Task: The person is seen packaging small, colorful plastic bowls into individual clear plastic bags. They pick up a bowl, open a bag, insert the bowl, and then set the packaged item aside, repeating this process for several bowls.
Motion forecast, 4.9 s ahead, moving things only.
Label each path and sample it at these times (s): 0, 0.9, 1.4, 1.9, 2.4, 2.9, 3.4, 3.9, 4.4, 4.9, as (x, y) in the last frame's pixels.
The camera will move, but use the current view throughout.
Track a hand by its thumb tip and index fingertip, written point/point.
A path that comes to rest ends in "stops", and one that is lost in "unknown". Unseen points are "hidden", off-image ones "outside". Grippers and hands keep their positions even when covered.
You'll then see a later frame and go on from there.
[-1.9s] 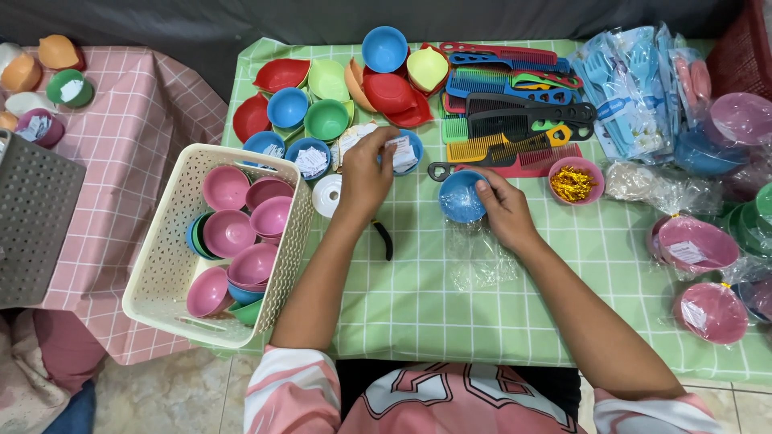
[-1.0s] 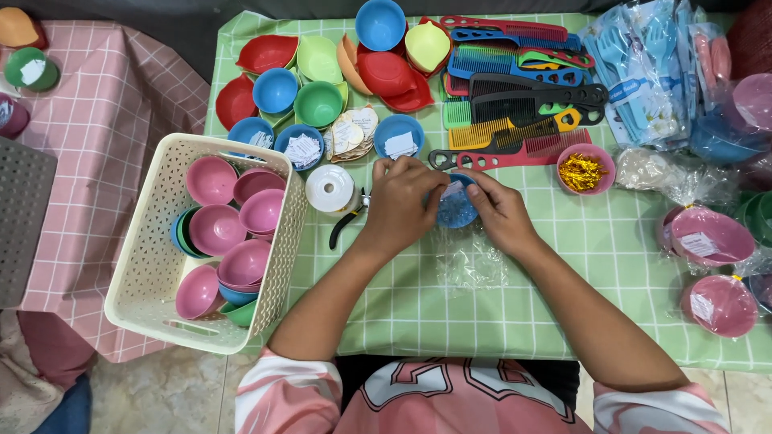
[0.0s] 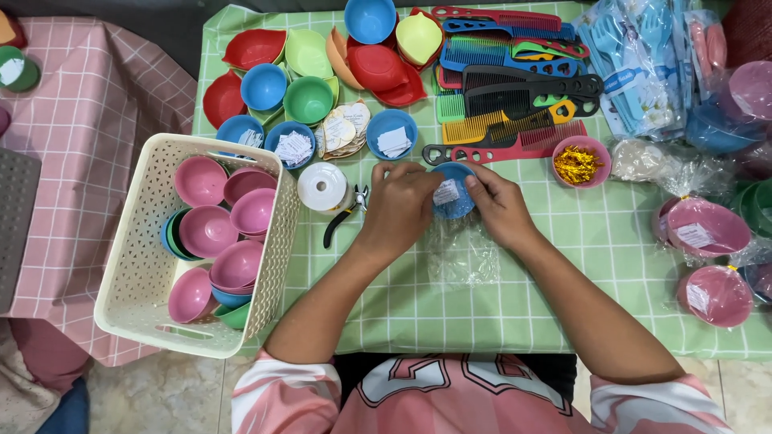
small blue plastic bowl: (451, 190) (458, 179) (458, 181) (454, 186) (460, 192) (456, 201) (452, 211) (450, 227) (450, 226) (481, 211)
clear plastic bag: (461, 235) (448, 228) (442, 224) (437, 219) (452, 225) (447, 222) (449, 218) (449, 220) (449, 220) (480, 213)
small white paper label: (445, 192) (445, 184) (455, 178) (454, 182) (457, 187) (451, 196) (449, 205) (448, 220) (445, 220) (480, 207)
left hand: (428, 187)/(442, 178) (441, 174)/(445, 151) (444, 176)/(449, 147) (443, 171)/(445, 155) (438, 167)/(437, 168) (434, 165)/(433, 168) (431, 163)/(433, 165) (436, 168)/(436, 170) (435, 166)/(436, 168) (464, 187)/(475, 176)
right hand: (470, 176)/(453, 161) (477, 173)/(460, 160) (480, 171)/(464, 149) (475, 177)/(464, 150) (494, 171)/(471, 154) (481, 178)/(470, 169) (490, 174)/(484, 179) (490, 183)/(481, 194) (465, 196)/(468, 192) (509, 164)/(508, 166)

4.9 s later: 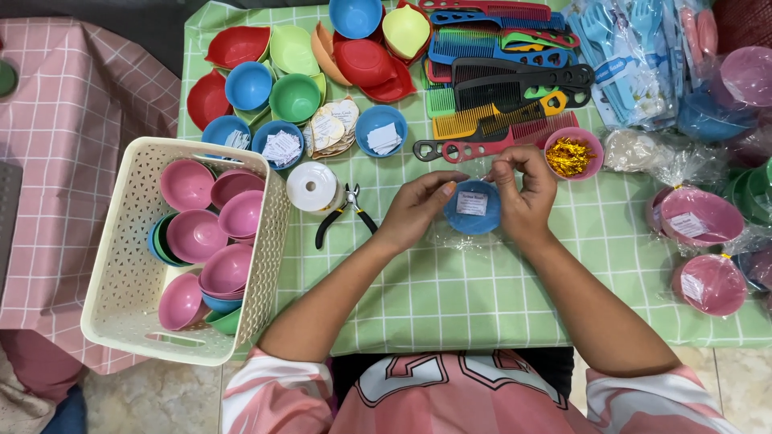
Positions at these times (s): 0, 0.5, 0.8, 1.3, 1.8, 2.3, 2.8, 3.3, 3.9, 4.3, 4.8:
small blue plastic bowl: (473, 207) (469, 217) (465, 223) (470, 225) (460, 222) (466, 199) (466, 230) (467, 201) (449, 203) stops
clear plastic bag: (472, 210) (469, 205) (466, 207) (475, 208) (484, 197) (460, 178) (452, 214) (456, 180) (453, 185) (450, 191) (450, 196)
small white paper label: (472, 204) (464, 211) (463, 217) (467, 221) (456, 218) (462, 200) (466, 228) (462, 198) (448, 200) (449, 209) (451, 205)
left hand: (455, 183)/(465, 172) (458, 189)/(467, 172) (461, 193)/(465, 171) (464, 195)/(477, 188) (453, 183)/(470, 185) (440, 169)/(436, 159) (434, 168)/(424, 190) (410, 159)/(390, 129) (453, 184)/(449, 172) (457, 188)/(455, 173) (453, 188)/(452, 183)
right hand: (499, 159)/(499, 161) (499, 160)/(492, 161) (498, 164)/(489, 168) (507, 159)/(497, 165) (546, 143)/(547, 131) (478, 179)/(474, 148) (460, 211)/(451, 192) (474, 184)/(468, 164) (457, 186)/(452, 160) (469, 184)/(446, 170) (468, 182)/(448, 173)

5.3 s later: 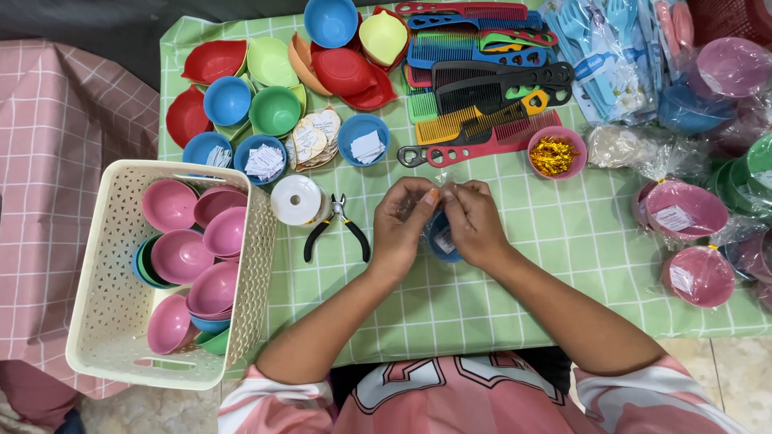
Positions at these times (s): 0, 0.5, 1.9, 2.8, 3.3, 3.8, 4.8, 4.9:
small white paper label: (445, 241) (445, 246) (452, 235) (446, 250) (444, 230) (436, 226) (447, 240) (447, 248)
right hand: (451, 191)/(439, 210) (434, 208)/(437, 218) (457, 191)/(453, 203) (436, 210)/(440, 220) (450, 190)/(447, 202) (439, 201)/(432, 206) (439, 211)/(442, 214) (437, 220)/(437, 224)

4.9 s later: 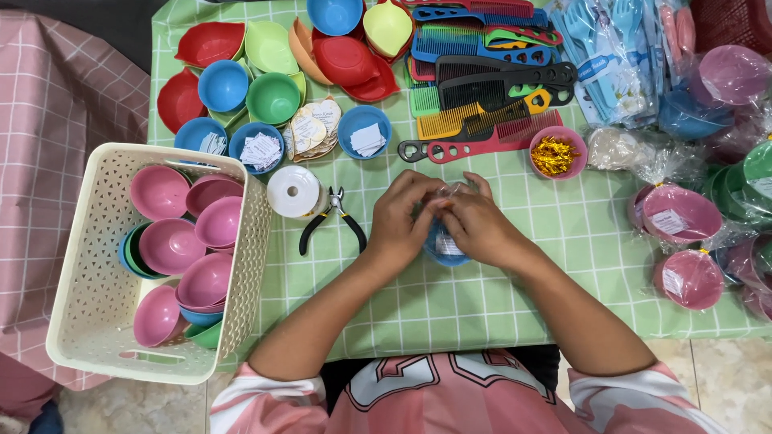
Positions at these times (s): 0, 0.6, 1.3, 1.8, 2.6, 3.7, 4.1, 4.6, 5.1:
small blue plastic bowl: (448, 241) (451, 252) (452, 225) (445, 211) (446, 226) (441, 216) stops
clear plastic bag: (448, 225) (445, 233) (451, 212) (449, 200) (447, 209) (441, 200) stops
small white paper label: (448, 245) (449, 254) (449, 226) (440, 212) (443, 238) (441, 226) stops
left hand: (442, 196)/(447, 187) (451, 207)/(441, 195) (436, 187)/(425, 162) (441, 193)/(446, 179) (442, 197)/(444, 185) (432, 187)/(435, 179) stops
right hand: (437, 216)/(436, 220) (431, 224)/(437, 235) (449, 183)/(438, 196) (449, 184)/(425, 162) (459, 191)/(449, 139) (558, 150)/(550, 145) (558, 150)/(559, 147) (561, 147)/(556, 144) (570, 154)/(555, 142)

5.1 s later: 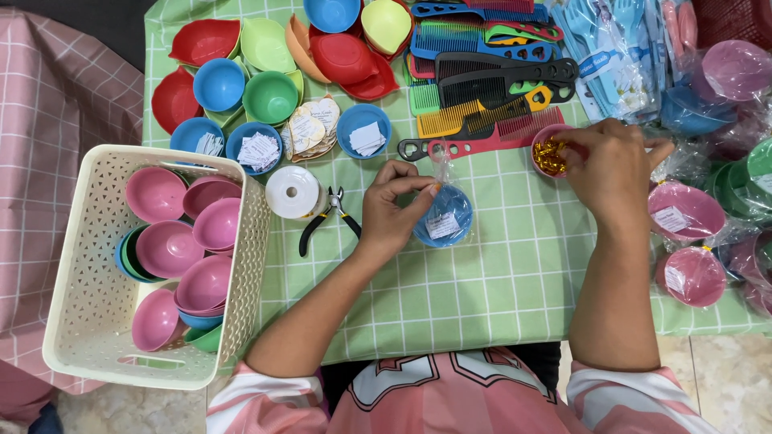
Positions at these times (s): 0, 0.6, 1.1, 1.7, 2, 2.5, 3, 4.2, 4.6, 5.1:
right hand: (573, 152)/(557, 140) (572, 152)/(560, 142) (574, 152)/(567, 149) (564, 148)/(567, 142) (567, 152)/(563, 139) (577, 146)/(568, 140) (568, 156)/(561, 155) (580, 150)/(569, 138) (583, 153)/(567, 133) (575, 146)/(570, 130)

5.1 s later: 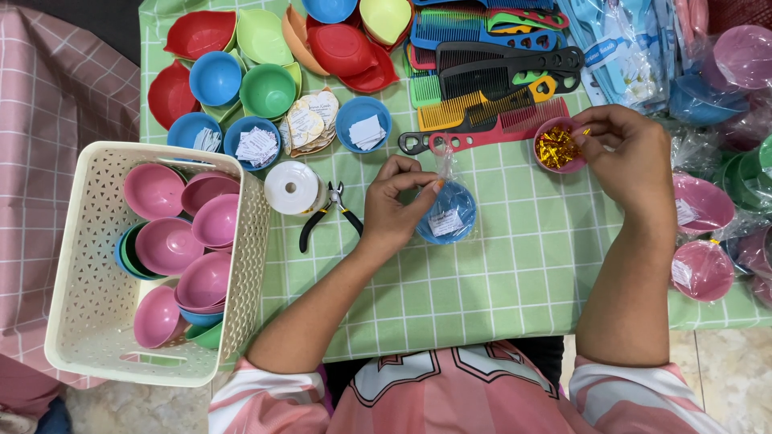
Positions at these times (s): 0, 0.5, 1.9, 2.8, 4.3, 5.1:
gold twist tie: (584, 133) (577, 131) (470, 172) (454, 189) (449, 183) (451, 191)
right hand: (580, 137)/(575, 121) (586, 134)/(578, 121) (476, 174)/(464, 167) (456, 189)/(453, 190) (458, 181)/(452, 181) (443, 192)/(447, 178)

